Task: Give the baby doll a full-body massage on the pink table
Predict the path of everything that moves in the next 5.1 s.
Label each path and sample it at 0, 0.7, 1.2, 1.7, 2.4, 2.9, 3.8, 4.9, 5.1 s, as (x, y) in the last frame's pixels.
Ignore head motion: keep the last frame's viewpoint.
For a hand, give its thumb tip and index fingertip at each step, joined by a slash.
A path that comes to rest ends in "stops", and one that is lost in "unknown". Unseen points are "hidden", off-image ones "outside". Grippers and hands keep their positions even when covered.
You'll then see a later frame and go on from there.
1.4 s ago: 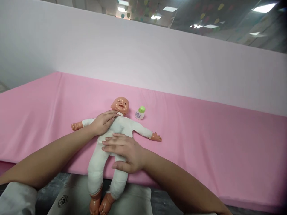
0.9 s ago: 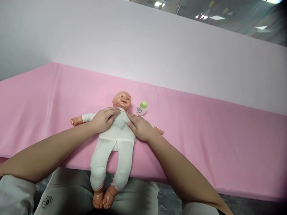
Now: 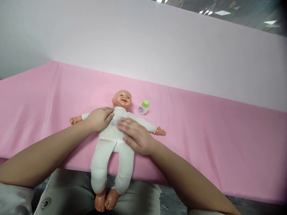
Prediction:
left hand: (114, 114)/(116, 110) (118, 123)/(122, 117) (121, 138)/(129, 119) (114, 112)/(117, 112) (120, 138)/(131, 133) (117, 118)/(119, 111) (114, 111)/(114, 108) (86, 107)/(84, 101) (88, 102)/(87, 96)
right hand: (123, 138)/(116, 126) (129, 122)/(126, 112) (130, 119)/(127, 111) (113, 170)/(104, 151) (133, 119)/(127, 110) (136, 121)/(127, 112) (122, 123)/(119, 114) (156, 123)/(156, 119) (160, 116)/(158, 111)

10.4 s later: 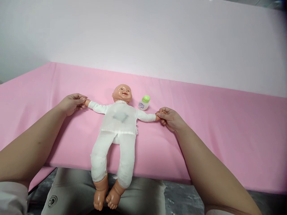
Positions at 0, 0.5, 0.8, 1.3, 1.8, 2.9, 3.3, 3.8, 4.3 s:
left hand: (86, 100)/(86, 99) (85, 101)/(87, 97) (92, 106)/(92, 103) (111, 124)/(119, 118) (99, 99)/(97, 100) (108, 121)/(114, 114) (98, 101)/(96, 103) (109, 122)/(115, 116) (98, 100)/(97, 99)
right hand: (157, 113)/(160, 113) (160, 109)/(159, 107) (154, 114)/(154, 112) (132, 128)/(126, 123) (153, 106)/(158, 98) (136, 123)/(134, 115) (150, 110)/(156, 103) (135, 129)/(131, 124) (152, 108)/(159, 99)

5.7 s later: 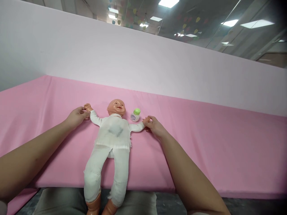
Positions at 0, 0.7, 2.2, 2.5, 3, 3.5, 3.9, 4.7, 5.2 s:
left hand: (92, 112)/(90, 110) (104, 133)/(107, 128) (90, 112)/(87, 105) (92, 113)/(89, 104) (104, 136)/(108, 133) (88, 110)/(82, 103) (99, 131)/(107, 119) (106, 133)/(111, 126) (107, 166)/(121, 161)
right hand: (143, 121)/(146, 116) (128, 139)/(124, 133) (144, 118)/(149, 112) (143, 121)/(148, 112) (128, 141)/(122, 136) (143, 119)/(149, 114) (143, 120)/(150, 114) (128, 126)/(124, 121) (146, 118)/(153, 113)

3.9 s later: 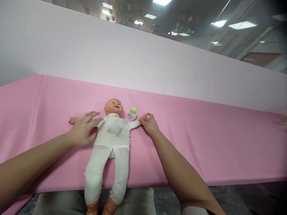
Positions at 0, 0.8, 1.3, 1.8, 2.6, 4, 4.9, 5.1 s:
left hand: (96, 131)/(104, 119) (104, 133)/(108, 125) (105, 167)/(120, 161) (105, 135)/(112, 131) (107, 158)/(117, 151) (105, 134)/(112, 131) (106, 136)/(111, 135) (105, 133)/(105, 136)
right hand: (140, 119)/(146, 112) (125, 125)/(121, 121) (143, 117)/(149, 111) (131, 122)/(131, 114) (140, 120)/(147, 113) (128, 126)/(121, 120) (135, 120)/(136, 112) (128, 126)/(122, 117)

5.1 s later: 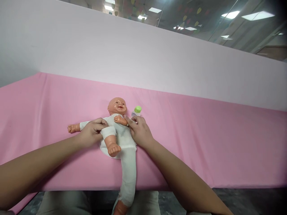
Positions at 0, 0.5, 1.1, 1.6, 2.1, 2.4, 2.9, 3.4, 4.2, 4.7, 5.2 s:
baby doll in white outfit: (119, 139) (119, 139) (119, 140) (119, 139) (119, 140) (119, 140) (119, 140) (118, 140) (116, 141) (110, 136) (112, 137)
left hand: (108, 133)/(109, 136) (113, 164)/(122, 159) (107, 134)/(108, 136) (112, 160)/(119, 155) (107, 134)/(111, 135) (109, 147)/(116, 144) (108, 145)/(117, 141) (107, 138)/(114, 136) (108, 138)/(106, 138) (105, 125)/(100, 114) (88, 104)/(83, 104)
right hand: (132, 125)/(125, 117) (143, 122)/(148, 111) (131, 125)/(124, 118) (142, 122)/(148, 113) (130, 125)/(125, 119) (141, 119)/(148, 108) (141, 118)/(149, 108) (136, 123)/(135, 111) (131, 135)/(124, 136) (118, 160)/(107, 143) (130, 140)/(133, 131)

